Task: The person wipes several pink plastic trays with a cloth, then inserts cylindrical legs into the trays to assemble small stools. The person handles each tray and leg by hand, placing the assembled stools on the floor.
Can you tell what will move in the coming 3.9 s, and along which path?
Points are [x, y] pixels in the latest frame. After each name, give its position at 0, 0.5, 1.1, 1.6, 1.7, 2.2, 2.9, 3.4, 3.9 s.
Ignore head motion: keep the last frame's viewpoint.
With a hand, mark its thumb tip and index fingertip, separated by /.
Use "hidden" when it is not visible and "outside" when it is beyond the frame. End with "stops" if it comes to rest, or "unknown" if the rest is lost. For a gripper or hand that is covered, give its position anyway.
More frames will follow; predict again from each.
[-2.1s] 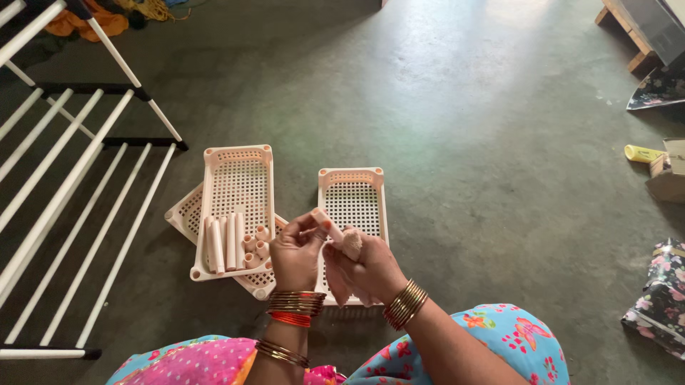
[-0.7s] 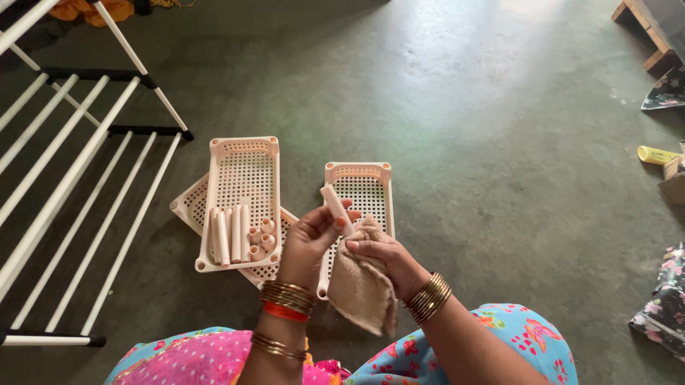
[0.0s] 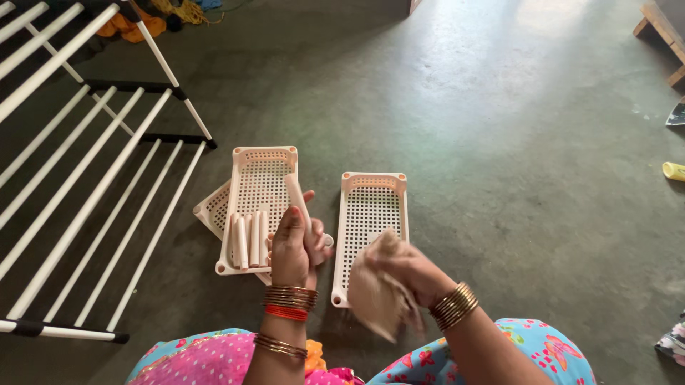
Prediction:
pink cylindrical plastic leg: [301, 212] [393, 241] [405, 253] [378, 259] [373, 259] [249, 231] stops
beige cloth: [379, 289] [406, 225] [409, 216] [399, 238] [398, 239] [419, 232] [427, 221] [426, 226] [420, 218]
pink perforated plastic tray: [371, 235] [371, 235] [371, 235] [371, 235] [371, 235] [371, 235] [371, 235] [380, 246] [384, 283]
left hand: [297, 208]/[313, 195] [391, 254]/[393, 232] [387, 254]/[409, 266] [375, 270]/[371, 258] [367, 269]/[364, 254] [255, 243]/[237, 216] [340, 291]/[319, 293] [342, 292]/[329, 293] [310, 245]/[305, 234]
right hand: [370, 254]/[363, 248] [394, 224]/[395, 211] [441, 194]/[397, 205] [389, 227]/[387, 246] [390, 224]/[389, 244] [443, 197]/[412, 207] [445, 203]/[441, 195] [443, 205]/[438, 199] [441, 198]/[424, 192]

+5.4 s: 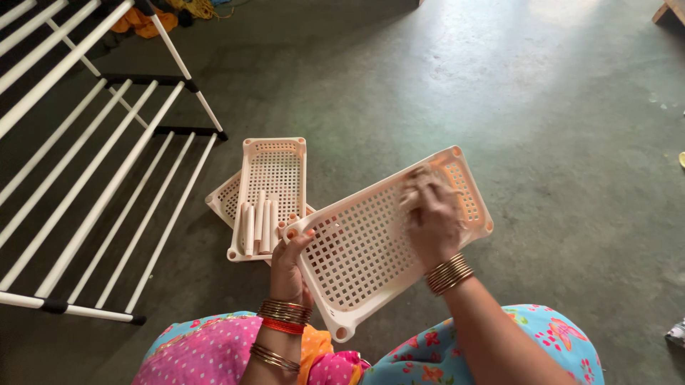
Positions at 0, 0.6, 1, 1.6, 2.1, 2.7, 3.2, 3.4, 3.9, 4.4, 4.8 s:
beige cloth: [417, 192] [422, 192] [361, 220] [327, 281] [419, 199] [361, 240] [352, 253] [343, 253] [366, 227] [339, 241] [351, 243]
pink perforated plastic tray: [383, 240] [392, 244] [397, 236] [380, 223] [357, 197] [357, 191] [354, 194] [354, 195] [346, 186] [334, 183] [358, 189]
left hand: [307, 234]/[308, 220] [302, 230]/[307, 218] [301, 227]/[313, 218] [305, 222]/[314, 209] [266, 212]/[276, 190] [282, 218]/[291, 193] [286, 216]/[292, 193] [285, 218]/[289, 193] [269, 216]/[278, 191] [228, 207]/[261, 192] [305, 223]/[326, 217]
right hand: [412, 200]/[414, 173] [419, 198]/[424, 176] [371, 241]/[353, 216] [337, 296]/[318, 269] [426, 211]/[415, 194] [351, 270]/[331, 254] [343, 281]/[321, 264] [351, 272]/[326, 262] [373, 250]/[347, 236] [353, 264]/[333, 247] [340, 277]/[318, 249]

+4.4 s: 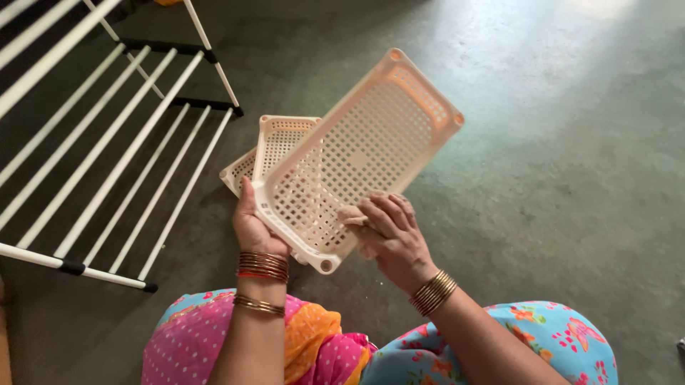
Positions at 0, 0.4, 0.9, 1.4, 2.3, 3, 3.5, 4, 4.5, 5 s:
beige cloth: [355, 221] [368, 224] [402, 194] [406, 185] [445, 190] [453, 160] [405, 187] [376, 234] [347, 226] [428, 183]
pink perforated plastic tray: [359, 160] [383, 168] [370, 161] [367, 159] [412, 221] [409, 220] [381, 224] [373, 188] [403, 230] [383, 226]
left hand: [244, 181]/[278, 168] [321, 202]/[342, 197] [311, 208]/[317, 192] [311, 214]/[310, 193] [343, 258]/[348, 209] [335, 260]/[340, 213] [325, 245]/[331, 213] [281, 206]/[296, 193] [327, 213]/[342, 210] [337, 211]/[350, 210]
right hand: [369, 246]/[350, 228] [355, 258]/[335, 228] [397, 214]/[379, 185] [398, 209]/[386, 180] [425, 187]/[463, 162] [445, 178]/[454, 147] [390, 207]/[406, 177] [392, 250]/[374, 225] [354, 237]/[353, 205] [431, 185]/[425, 173]

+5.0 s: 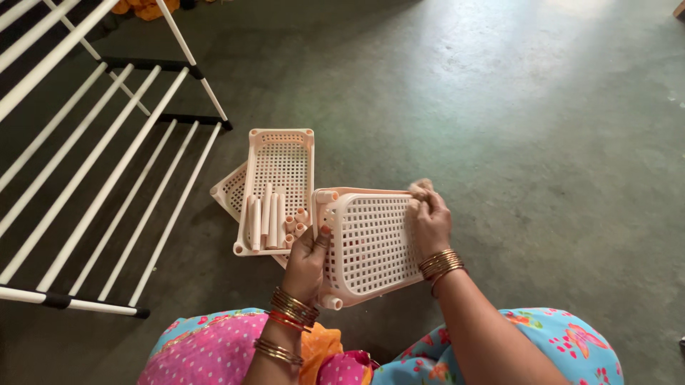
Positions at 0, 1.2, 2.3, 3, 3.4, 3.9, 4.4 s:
beige cloth: [418, 196] [445, 225] [413, 209] [482, 219] [463, 221] [483, 203] [483, 252]
pink perforated plastic tray: [375, 242] [386, 253] [416, 275] [434, 265] [444, 273] [437, 249] [438, 206]
left hand: [327, 229]/[341, 227] [323, 231]/[337, 239] [418, 244]/[419, 243] [435, 237]/[428, 245] [447, 233]/[433, 244] [457, 202]/[444, 218] [452, 212]/[437, 226]
right hand: [421, 197]/[415, 186] [453, 222]/[442, 221] [437, 219]/[424, 202] [507, 181]/[479, 184] [462, 217]/[473, 212] [472, 198]/[482, 189] [490, 188]/[464, 214]

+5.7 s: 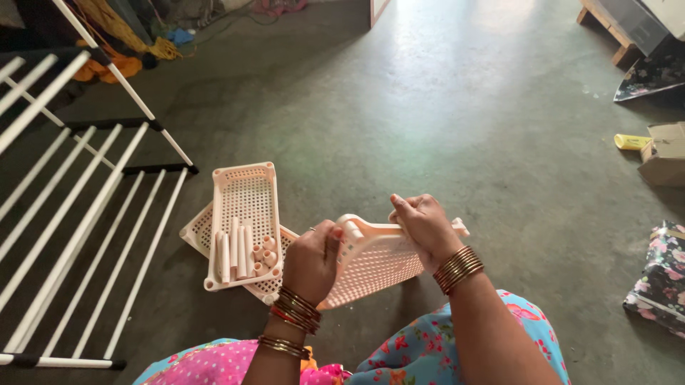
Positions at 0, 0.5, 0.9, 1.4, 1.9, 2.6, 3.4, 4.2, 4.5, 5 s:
beige cloth: [398, 218] [391, 215] [384, 212] [389, 239] [382, 201] [423, 209] hidden [400, 217] stops
pink perforated plastic tray: [380, 262] [370, 252] [352, 248] [354, 231] [308, 250] [320, 243] [357, 213] [366, 214] [371, 212] [365, 214]
left hand: [339, 225]/[334, 239] [335, 230]/[322, 258] [292, 252]/[287, 267] [263, 241]/[272, 249] [195, 254]/[211, 254] [398, 197]/[396, 206] [338, 175]/[348, 210] [320, 188]/[332, 216] [325, 190]/[339, 218] [320, 195]/[331, 223]
right hand: [392, 196]/[391, 220] [344, 215]/[348, 242] [389, 191]/[385, 216] [323, 222]/[328, 237] [386, 179]/[384, 206] [466, 148]/[428, 180] [364, 166]/[372, 196] [396, 155]/[402, 180] [358, 185]/[368, 203] [375, 169]/[385, 185]

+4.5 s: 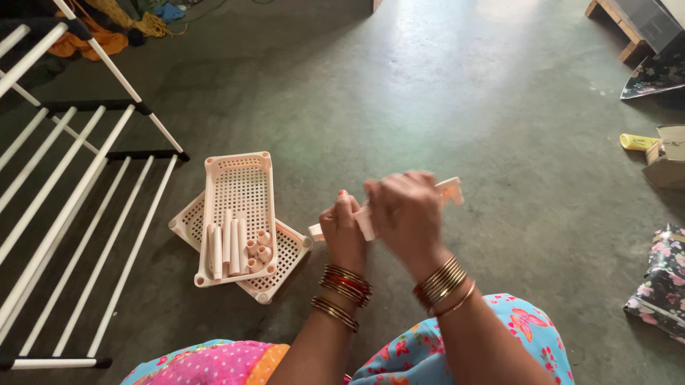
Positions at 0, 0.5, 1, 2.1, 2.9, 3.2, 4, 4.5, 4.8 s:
beige cloth: [416, 221] [414, 221] [413, 222] [442, 207] [459, 188] [374, 200] [416, 179] [420, 189] [434, 177]
pink perforated plastic tray: [383, 214] [377, 216] [364, 217] [373, 218] [380, 268] [365, 264] [321, 234] [310, 208] [315, 206]
left hand: [336, 190]/[350, 220] [331, 195]/[341, 225] [305, 211]/[312, 209] [249, 232]/[292, 249] [290, 229]/[301, 242] [283, 236]/[296, 242] [222, 235]/[249, 225] [231, 239]/[253, 220] [231, 243]/[248, 225]
right hand: [375, 187]/[384, 205] [392, 171]/[401, 187] [434, 164]/[422, 179] [459, 178]/[447, 193] [505, 165]/[476, 165] [375, 197]/[371, 192] [409, 183]/[419, 174] [414, 186]/[409, 187] [434, 171]/[429, 175]

